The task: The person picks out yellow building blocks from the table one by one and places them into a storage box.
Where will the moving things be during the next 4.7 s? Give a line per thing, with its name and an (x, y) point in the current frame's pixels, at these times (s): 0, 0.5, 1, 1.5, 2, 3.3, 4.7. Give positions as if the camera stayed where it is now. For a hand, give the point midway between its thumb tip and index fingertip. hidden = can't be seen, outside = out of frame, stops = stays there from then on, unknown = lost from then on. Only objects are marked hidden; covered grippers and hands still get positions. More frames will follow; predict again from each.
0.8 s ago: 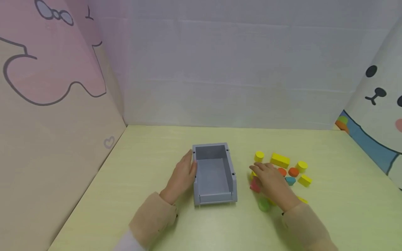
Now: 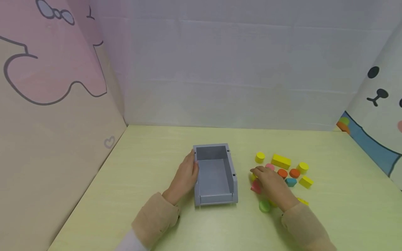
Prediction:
yellow cylinder block: (255, 177) (255, 177) (255, 175) (248, 168) (235, 167) (217, 184) (219, 188)
right hand: (253, 177) (255, 177) (254, 174) (248, 167) (236, 168) (216, 184) (218, 187)

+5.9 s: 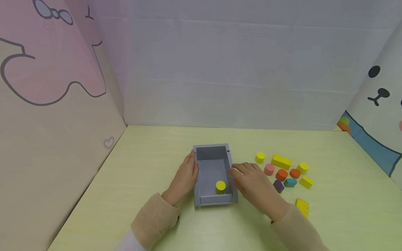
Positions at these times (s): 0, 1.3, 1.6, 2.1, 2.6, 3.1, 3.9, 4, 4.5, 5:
yellow cylinder block: hidden hidden (274, 199) (274, 199) (273, 199) (269, 191) (253, 175) (251, 173) (238, 167) (226, 166)
right hand: (231, 177) (266, 194) (269, 198) (271, 203) (271, 201) (268, 191) (253, 175) (251, 174) (237, 167) (225, 168)

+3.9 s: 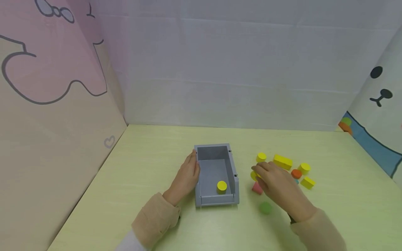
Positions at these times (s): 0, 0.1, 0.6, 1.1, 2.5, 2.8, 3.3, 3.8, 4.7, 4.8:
yellow cylinder block: (254, 175) (252, 174) (239, 167) (227, 166) (223, 178) (222, 178) hidden hidden (224, 178) (224, 178)
right hand: (254, 176) (252, 174) (239, 167) (226, 168) (219, 178) (220, 179) (221, 180) (220, 179) (233, 160) (237, 157)

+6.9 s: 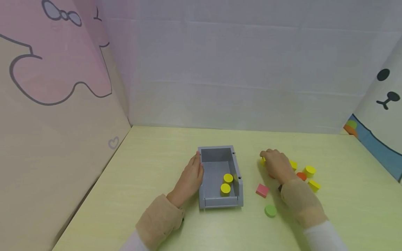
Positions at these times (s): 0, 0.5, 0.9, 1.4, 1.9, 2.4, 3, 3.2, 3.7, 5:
yellow cylinder block: (264, 161) (263, 161) (260, 160) (251, 156) (240, 155) (227, 161) (217, 173) (217, 175) (215, 182) (216, 184)
right hand: (263, 159) (262, 158) (260, 158) (252, 155) (240, 156) (227, 163) (218, 174) (216, 176) (216, 181) (216, 182)

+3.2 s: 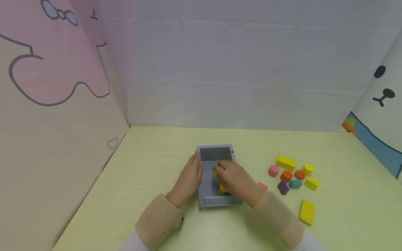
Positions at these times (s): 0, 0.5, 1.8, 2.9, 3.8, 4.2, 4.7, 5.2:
yellow cylinder block: (216, 173) (215, 180) stops
right hand: (215, 174) (215, 180) (216, 181) (223, 174) (263, 178) (281, 184) (294, 198) (297, 204)

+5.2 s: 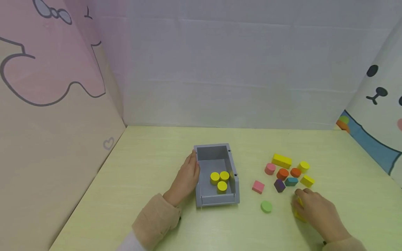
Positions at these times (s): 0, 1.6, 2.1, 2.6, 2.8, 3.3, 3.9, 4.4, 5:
flat yellow rectangular block: (300, 211) (295, 206) (282, 194) (265, 184) (257, 179) (242, 174) (224, 172) (212, 180) hidden
right hand: (293, 201) (289, 200) (276, 191) (261, 183) (254, 180) (237, 173) (220, 172) (209, 177) (204, 180)

